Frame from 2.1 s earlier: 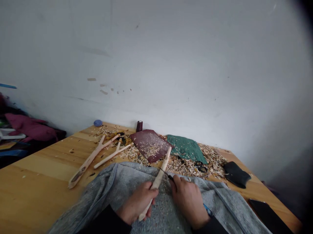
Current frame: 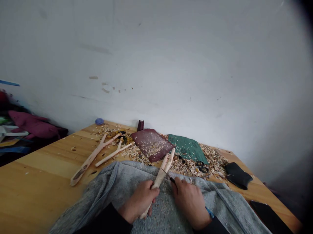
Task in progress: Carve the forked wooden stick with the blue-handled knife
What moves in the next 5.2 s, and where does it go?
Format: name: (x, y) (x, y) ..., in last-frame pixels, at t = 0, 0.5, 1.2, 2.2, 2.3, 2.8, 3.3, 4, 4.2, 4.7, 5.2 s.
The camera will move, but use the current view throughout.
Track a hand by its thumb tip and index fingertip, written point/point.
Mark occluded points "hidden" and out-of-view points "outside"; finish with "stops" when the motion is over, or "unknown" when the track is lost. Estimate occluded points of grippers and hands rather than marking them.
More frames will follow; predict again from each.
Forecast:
blue-handled knife: (173, 181) (171, 183) (165, 188) (175, 179) (172, 181) (171, 183) (167, 188) (173, 181) (172, 184) (172, 184) (169, 187)
right hand: (175, 183)/(175, 187) (174, 184)/(174, 188) (171, 191)/(169, 194) (175, 181)/(176, 184) (172, 184)/(173, 187) (172, 185)/(173, 189) (169, 189)/(171, 194) (173, 184)/(174, 188) (173, 185)/(174, 190) (172, 185)/(174, 191) (171, 187)/(172, 193)

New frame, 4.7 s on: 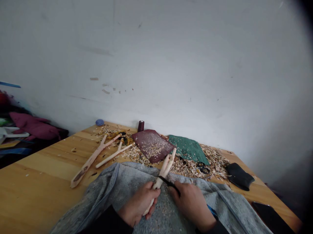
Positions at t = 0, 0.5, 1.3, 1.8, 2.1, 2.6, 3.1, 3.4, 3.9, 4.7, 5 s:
blue-handled knife: (173, 185) (171, 188) (176, 181) (176, 179) (167, 190) (167, 189) (166, 189) (173, 180) (177, 179) (173, 182) (167, 189)
right hand: (173, 187)/(175, 193) (172, 189)/(174, 194) (176, 184)/(178, 188) (176, 181)/(178, 186) (168, 190)/(170, 195) (169, 189)/(170, 193) (168, 189)/(169, 193) (174, 183)/(175, 188) (176, 182)/(177, 187) (174, 183)/(175, 187) (170, 189)/(172, 193)

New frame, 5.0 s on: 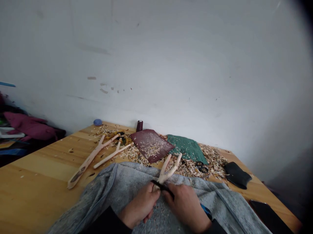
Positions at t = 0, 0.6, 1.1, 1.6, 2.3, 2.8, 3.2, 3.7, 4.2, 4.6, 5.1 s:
forked wooden stick: (160, 181) (160, 183) (160, 185) (160, 186) stops
blue-handled knife: (166, 189) (167, 188) (167, 188) (168, 189) (176, 178) (175, 180) (173, 181) (173, 181) (173, 180) (171, 183) (170, 185)
right hand: (169, 189)/(171, 193) (168, 189)/(170, 193) (168, 189)/(169, 193) (168, 191)/(170, 195) (175, 182)/(177, 186) (174, 183)/(176, 185) (173, 183)/(174, 186) (173, 183)/(174, 186) (173, 183)/(175, 186) (172, 185)/(173, 188) (171, 187)/(171, 190)

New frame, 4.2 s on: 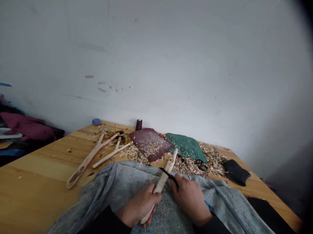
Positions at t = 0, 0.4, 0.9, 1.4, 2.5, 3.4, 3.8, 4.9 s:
blue-handled knife: (173, 179) (171, 181) (170, 184) (170, 185) (169, 185) (171, 185) (178, 175) (176, 177)

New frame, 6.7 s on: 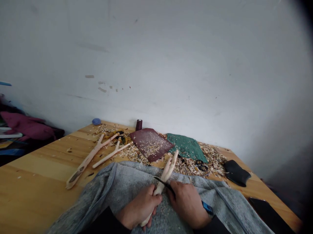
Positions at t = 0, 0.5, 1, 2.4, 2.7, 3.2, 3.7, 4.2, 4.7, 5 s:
blue-handled knife: (169, 187) (170, 187) (171, 185) (175, 180) (171, 186) (171, 186) (172, 186) (172, 186) (173, 183) (170, 187)
right hand: (172, 188)/(172, 191) (173, 186)/(173, 190) (173, 185)/(174, 188) (175, 182)/(176, 185) (172, 188)/(173, 191) (171, 188)/(172, 191) (172, 188)/(173, 191) (172, 188)/(173, 191) (174, 183)/(175, 187) (172, 188)/(172, 191)

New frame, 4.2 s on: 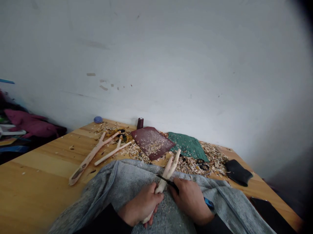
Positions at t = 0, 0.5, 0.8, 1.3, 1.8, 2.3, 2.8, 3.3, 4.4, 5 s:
left hand: (161, 195)/(160, 197) (162, 195)/(160, 197) (161, 195)/(160, 196) (163, 187)/(161, 191) stops

